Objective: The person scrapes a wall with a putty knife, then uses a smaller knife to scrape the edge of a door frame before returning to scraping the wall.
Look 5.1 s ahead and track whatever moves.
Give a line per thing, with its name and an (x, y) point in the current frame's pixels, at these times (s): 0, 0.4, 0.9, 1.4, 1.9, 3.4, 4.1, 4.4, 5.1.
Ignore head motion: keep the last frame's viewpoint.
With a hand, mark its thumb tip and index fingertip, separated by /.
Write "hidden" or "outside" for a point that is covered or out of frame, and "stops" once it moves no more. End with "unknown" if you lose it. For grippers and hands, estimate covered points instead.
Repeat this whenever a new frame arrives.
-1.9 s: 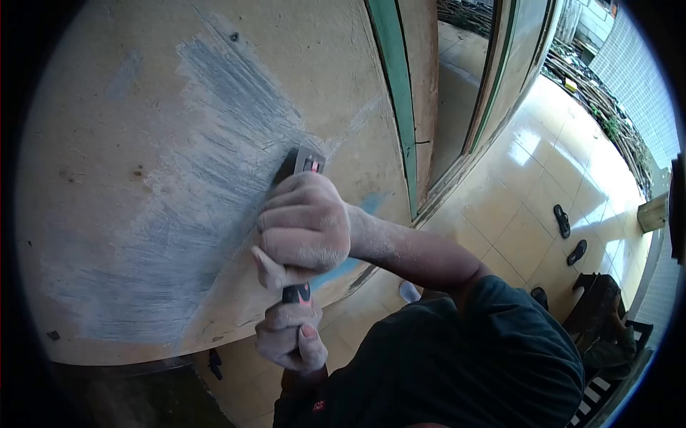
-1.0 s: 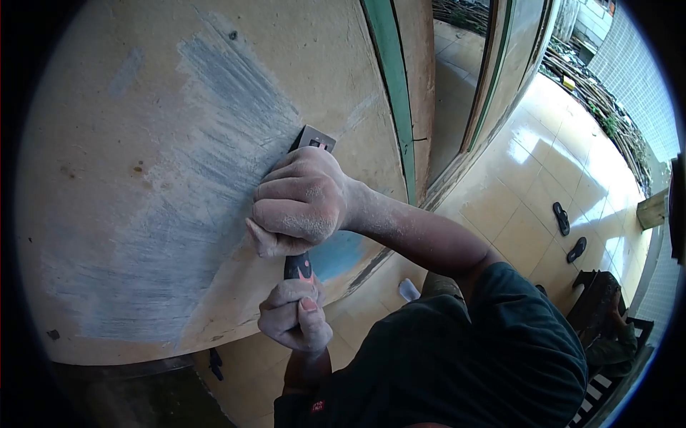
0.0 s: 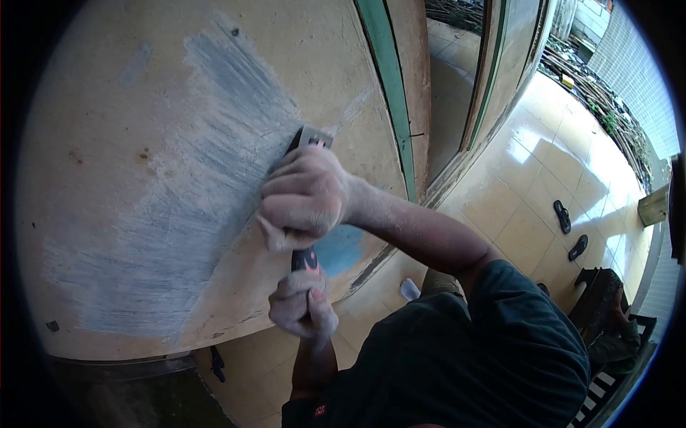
putty knife with black and orange handle: (308, 205) (311, 199) (320, 197) (328, 175) (324, 198) (338, 182) (357, 162) (366, 153) (357, 156)
left hand: (316, 286)/(325, 295) (318, 288)/(325, 297) (333, 300)/(339, 306) (343, 268)/(340, 277) (344, 296)/(347, 306) (354, 269)/(356, 276) (372, 246)/(372, 260) (388, 237)/(381, 253) (366, 243)/(366, 257)
right hand: (261, 205)/(296, 210) (264, 201)/(302, 204) (280, 205)/(322, 211) (285, 181)/(321, 184) (295, 203)/(332, 206) (302, 183)/(332, 183) (327, 161)/(357, 162) (330, 156)/(359, 157) (314, 154)/(347, 157)

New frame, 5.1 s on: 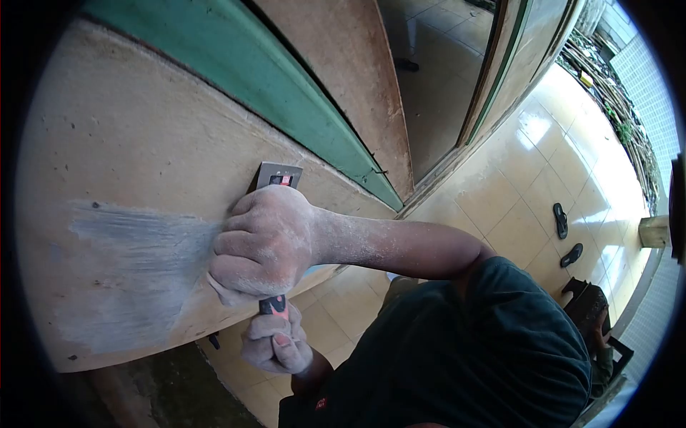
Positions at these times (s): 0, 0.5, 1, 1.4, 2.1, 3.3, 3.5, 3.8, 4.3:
putty knife with black and orange handle: (275, 246) (246, 282) (268, 247) (259, 257) (271, 254) (280, 251) (277, 250) (283, 251) (280, 273)
left hand: (279, 338)/(287, 336) (271, 369)/(275, 369) (273, 335)/(284, 338) (273, 340)/(286, 346) (290, 339)/(301, 342) (307, 343)/(315, 341) (299, 329)/(309, 330) (305, 330)/(314, 329) (307, 343)/(312, 345)
right hand: (219, 270)/(254, 266) (195, 311)/(224, 304) (208, 262)/(246, 263) (205, 272)/(246, 276) (212, 275)/(258, 276) (221, 270)/(262, 269) (218, 279)/(254, 279) (228, 270)/(268, 269) (230, 283)/(272, 281)

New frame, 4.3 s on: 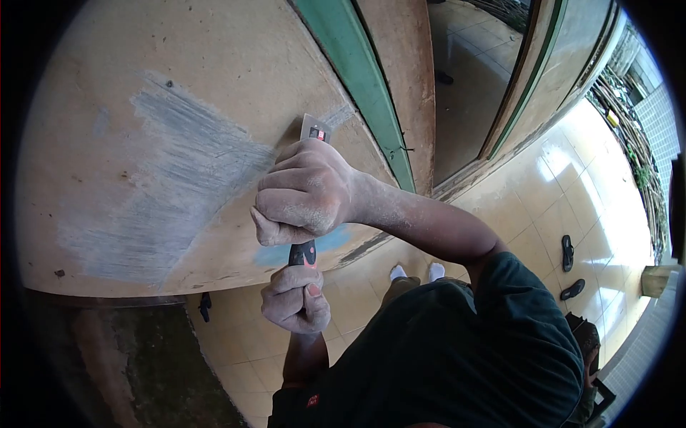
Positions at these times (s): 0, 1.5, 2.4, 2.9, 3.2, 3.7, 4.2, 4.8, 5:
putty knife with black and orange handle: (308, 201) (376, 238) (476, 213) (490, 166) (442, 113) (391, 127) (399, 121) (362, 129) (382, 124)
left hand: (314, 282)/(317, 291) (391, 304)/(383, 316) (381, 240)/(382, 242) (532, 152)/(539, 154) (476, 95)/(492, 93) (409, 124)/(403, 121) (415, 119)/(404, 116) (384, 128)/(359, 130) (400, 123)/(376, 125)
right hand: (261, 194)/(301, 200) (488, 230)/(469, 256) (496, 246)/(483, 218) (531, 178)/(508, 158) (493, 148)/(474, 133) (444, 145)/(427, 132) (460, 149)/(432, 119) (419, 147)/(408, 138) (448, 148)/(413, 115)

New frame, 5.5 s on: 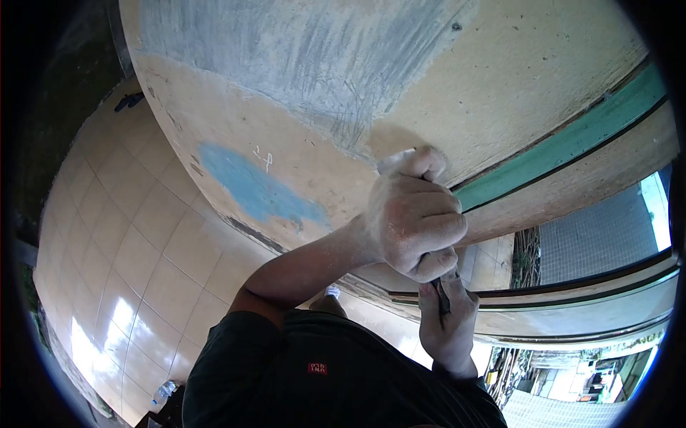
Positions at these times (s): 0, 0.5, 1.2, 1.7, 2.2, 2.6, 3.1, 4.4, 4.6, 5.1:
putty knife with black and orange handle: (421, 230) (432, 240) (415, 221) (412, 222) (402, 230) (379, 275) (329, 319) (217, 317) (225, 306) (262, 220)
left hand: (436, 246)/(428, 238) (450, 256)/(443, 253) (438, 236)/(424, 236) (428, 237)/(415, 234) (416, 239)/(407, 238) (314, 274)/(331, 277) (291, 312)/(314, 321) (221, 369)/(232, 331) (214, 344)/(220, 310) (222, 256)/(222, 261)
right hand: (421, 289)/(438, 246) (434, 295)/(437, 272) (419, 282)/(432, 248) (408, 284)/(430, 240) (400, 285)/(420, 240) (376, 311)/(376, 309) (318, 348)/(313, 337) (210, 345)/(204, 326) (212, 322)/(212, 296) (278, 239)/(291, 253)

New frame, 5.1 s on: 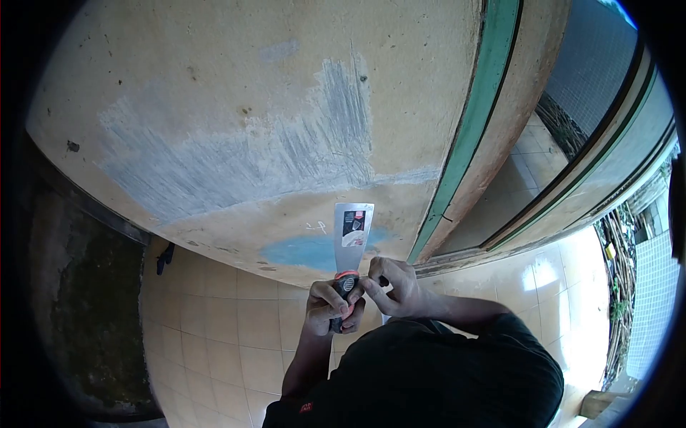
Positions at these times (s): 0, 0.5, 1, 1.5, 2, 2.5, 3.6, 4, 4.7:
putty knife with black and orange handle: (347, 267) (355, 243) (355, 245) (360, 240) stops
left hand: (339, 307)/(341, 310) (350, 291)/(346, 270) (344, 285)/(342, 284) (338, 279)/(356, 281) (340, 272)/(358, 284) (344, 290)/(351, 274) (361, 275)/(362, 285) (356, 274)/(359, 267) (354, 275)/(359, 260)
right hand: (366, 271)/(381, 273) (362, 242)/(343, 239) (366, 242)/(388, 251) (320, 267)/(344, 244) (331, 247)/(328, 235) (333, 244)/(336, 232) (327, 250)/(351, 242) (328, 254)/(352, 246) (330, 256)/(344, 247)

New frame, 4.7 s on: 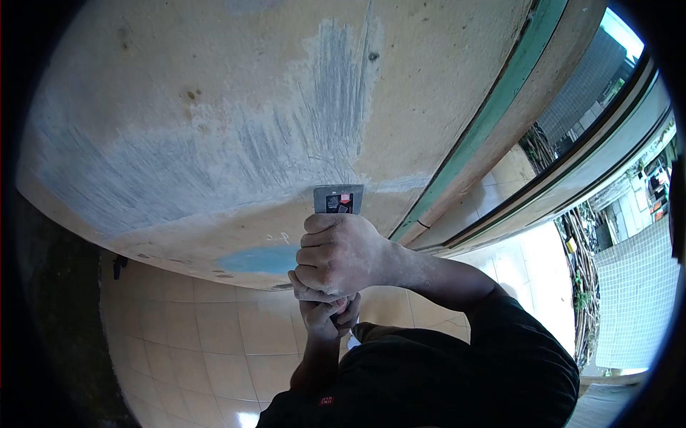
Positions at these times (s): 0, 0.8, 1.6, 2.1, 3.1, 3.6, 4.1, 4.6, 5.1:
putty knife with black and orange handle: (338, 253) (336, 249) (336, 248) (338, 247) (347, 252) (324, 263) (341, 254) (330, 257) (326, 253)
left hand: (329, 297)/(333, 279) (337, 285)/(328, 261) (333, 297)/(326, 277) (336, 288)/(333, 271) (344, 295)/(346, 296) (325, 308)/(332, 314) (335, 299)/(339, 301) (332, 307)/(324, 300) (332, 302)/(323, 298)
right hand: (301, 280)/(318, 269) (298, 265)/(324, 262) (291, 271)/(323, 269) (298, 269)/(327, 264) (305, 275)/(329, 266) (437, 310)/(411, 313) (359, 214)/(305, 229) (333, 227)/(317, 241) (329, 222)/(317, 235)

